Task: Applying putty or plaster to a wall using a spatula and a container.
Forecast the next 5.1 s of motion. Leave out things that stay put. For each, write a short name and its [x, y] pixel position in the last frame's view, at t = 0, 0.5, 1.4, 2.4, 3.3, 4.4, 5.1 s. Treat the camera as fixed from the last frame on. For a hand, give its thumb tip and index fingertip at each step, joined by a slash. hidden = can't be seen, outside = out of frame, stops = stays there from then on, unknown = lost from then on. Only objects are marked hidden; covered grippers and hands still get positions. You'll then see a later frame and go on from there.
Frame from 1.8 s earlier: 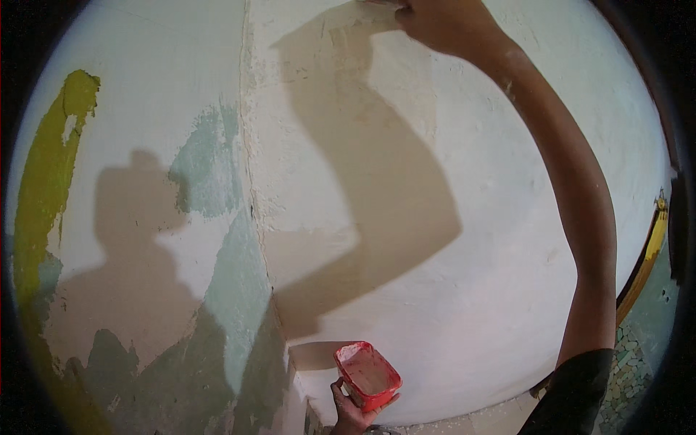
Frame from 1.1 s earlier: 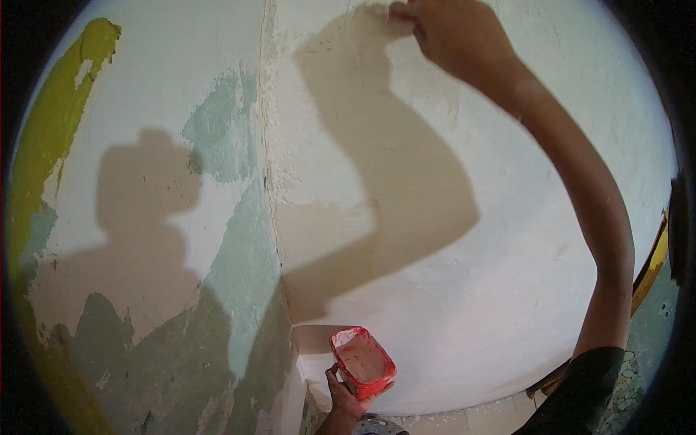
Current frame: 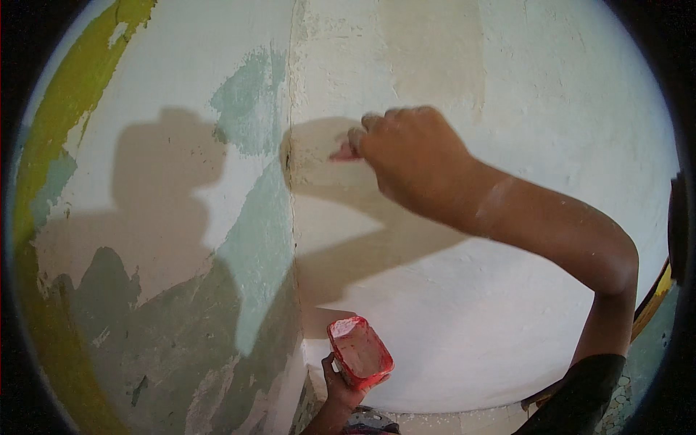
red putty spatula: [350, 148] [361, 122] [327, 148] hidden [347, 179] [356, 42] [377, 156]
left hand: [335, 354]/[360, 340] [331, 354]/[357, 342] [332, 357]/[357, 342] [329, 357]/[356, 343] [328, 358]/[350, 343] [324, 358]/[349, 344] [324, 361]/[346, 348]
right hand: [371, 150]/[371, 143] [360, 143]/[353, 116] [337, 151]/[344, 128] outside [352, 193]/[344, 165] [368, 43]/[359, 42] [381, 181]/[368, 151]

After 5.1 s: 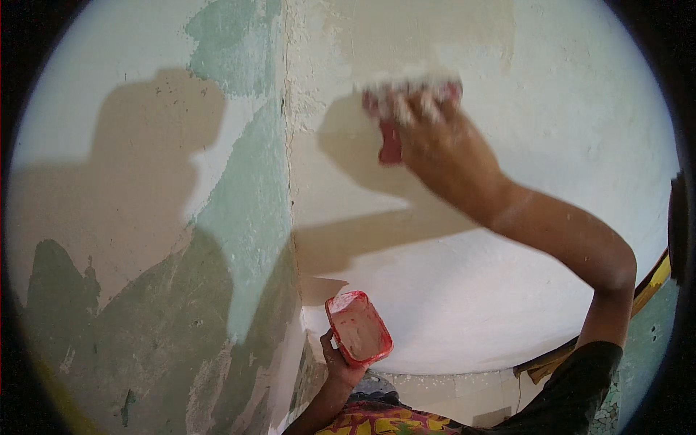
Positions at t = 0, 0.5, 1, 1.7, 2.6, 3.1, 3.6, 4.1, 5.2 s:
red plastic putty container: [359, 327] [359, 326] [362, 327] [354, 326] [348, 319] [343, 344] [347, 341] stops
red putty spatula: [407, 111] [420, 10] [356, 171] [385, 321] [396, 308] [462, 203] [333, 20] [370, 23] [364, 50]
left hand: [330, 328]/[354, 315] [332, 328]/[353, 313] [331, 328]/[353, 312] [316, 318]/[341, 300] [318, 322]/[342, 303] [313, 346]/[336, 329] [315, 341]/[337, 324] [317, 339]/[339, 322] [321, 342]/[338, 326]
right hand: [409, 139]/[397, 105] [441, 32]/[434, 20] [397, 188]/[375, 165] [390, 329]/[386, 317] [407, 321]/[399, 309] [457, 236]/[460, 210] [377, 25]/[326, 21] [411, 34]/[367, 20] [394, 77]/[366, 54]

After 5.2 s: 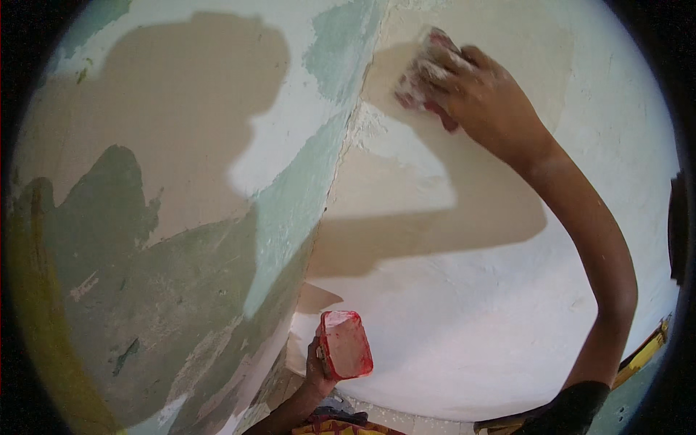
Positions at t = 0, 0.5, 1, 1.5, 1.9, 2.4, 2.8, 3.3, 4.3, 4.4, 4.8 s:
red plastic putty container: [346, 345] [348, 339] [343, 357] [369, 371] [360, 378] [360, 371] [363, 366] [358, 372] [356, 370] stops
red putty spatula: [428, 80] [405, 305] [362, 351] [382, 369] [371, 369] [360, 367] [363, 329] outside outside outside outside
left hand: [316, 337]/[337, 329] [310, 331]/[333, 319] [313, 348]/[337, 341] [343, 359]/[338, 342] [367, 370]/[388, 353] [365, 381]/[363, 374] [367, 322]/[364, 319] outside outside outside outside
right hand: [446, 106]/[429, 84] [412, 321]/[407, 301] [390, 344]/[389, 327] [385, 355]/[360, 351] [370, 351]/[350, 352] [374, 355]/[349, 359] [382, 354]/[357, 354] [379, 359]/[354, 360] unknown

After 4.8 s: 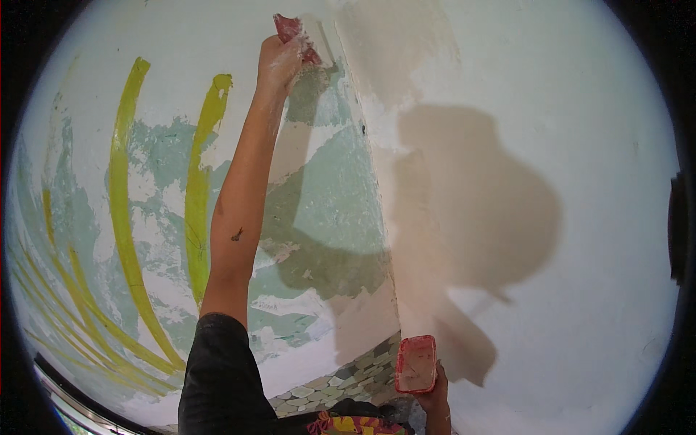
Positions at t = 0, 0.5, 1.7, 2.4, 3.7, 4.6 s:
red plastic putty container: [415, 364] [414, 371] [405, 359] [400, 359] [420, 375] [424, 365]
red putty spatula: [301, 41] [337, 31] [331, 23] [344, 14] [333, 70] [360, 42]
left hand: [307, 34]/[312, 39] [341, 33]/[346, 40] [337, 29]/[339, 32] [348, 20]/[351, 23] [335, 65]/[338, 71] [364, 42]/[366, 47]
right hand: [439, 361]/[421, 353] [437, 368]/[419, 360] [426, 357]/[409, 350] [422, 358]/[405, 350] [443, 374]/[426, 366] [446, 364]/[432, 356]

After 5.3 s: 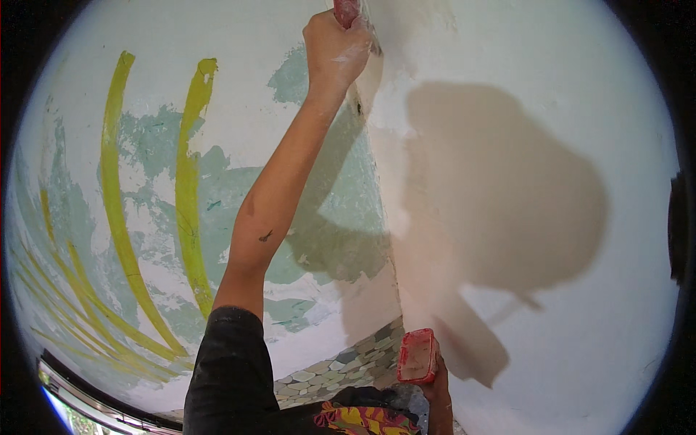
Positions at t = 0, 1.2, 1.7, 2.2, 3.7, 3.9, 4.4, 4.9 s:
red plastic putty container: [416, 356] [412, 361] [415, 363] [415, 366] [401, 364] stops
red putty spatula: [356, 20] [349, 13] [303, 47] [329, 46] [345, 26] [312, 30] [360, 11] [324, 19]
left hand: [357, 23]/[353, 33] [357, 12]/[361, 14] [308, 45]/[309, 43] [335, 45]/[336, 41] [350, 25]/[351, 27] [320, 31]/[321, 31] [365, 8]/[365, 17] [331, 21]/[329, 25]
right hand: [438, 353]/[425, 345] [433, 360]/[419, 353] [437, 362]/[423, 353] [438, 365]/[425, 357] [422, 361]/[408, 355] stops

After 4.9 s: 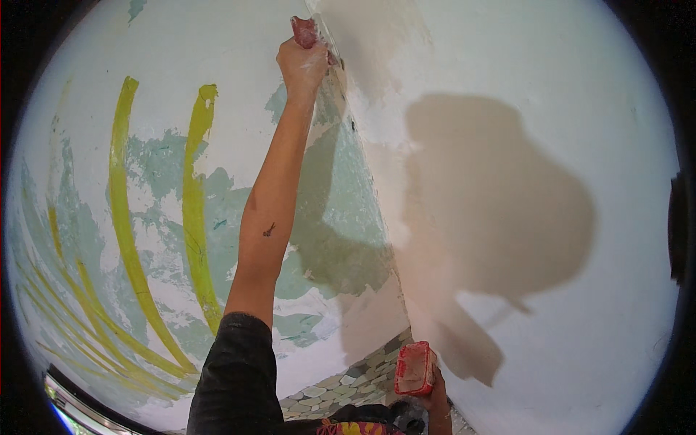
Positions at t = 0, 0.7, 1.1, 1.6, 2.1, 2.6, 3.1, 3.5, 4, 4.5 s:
red plastic putty container: [414, 369] [410, 369] [406, 362] [399, 365] [398, 368] [416, 372] [417, 373] [407, 373] [417, 373] [414, 374]
red putty spatula: [316, 41] [325, 76] [328, 55] [366, 40] [307, 72] [412, 78] [419, 138] [329, 44] [409, 70] [329, 31]
left hand: [323, 42]/[322, 46] [336, 78]/[336, 82] [339, 59]/[340, 65] [375, 59]/[371, 64] [321, 78]/[323, 67] [412, 90]/[417, 63] [408, 153]/[414, 125] [330, 59]/[332, 36] [385, 98]/[407, 66] [335, 42]/[340, 24]
right hand: [436, 365]/[422, 360] [434, 365]/[420, 360] [427, 358]/[414, 352] [419, 360]/[406, 356] [419, 362]/[405, 359] [437, 368]/[425, 363] [436, 368]/[426, 364] [425, 367]/[414, 365] [435, 371]/[423, 367] [432, 371]/[420, 367]

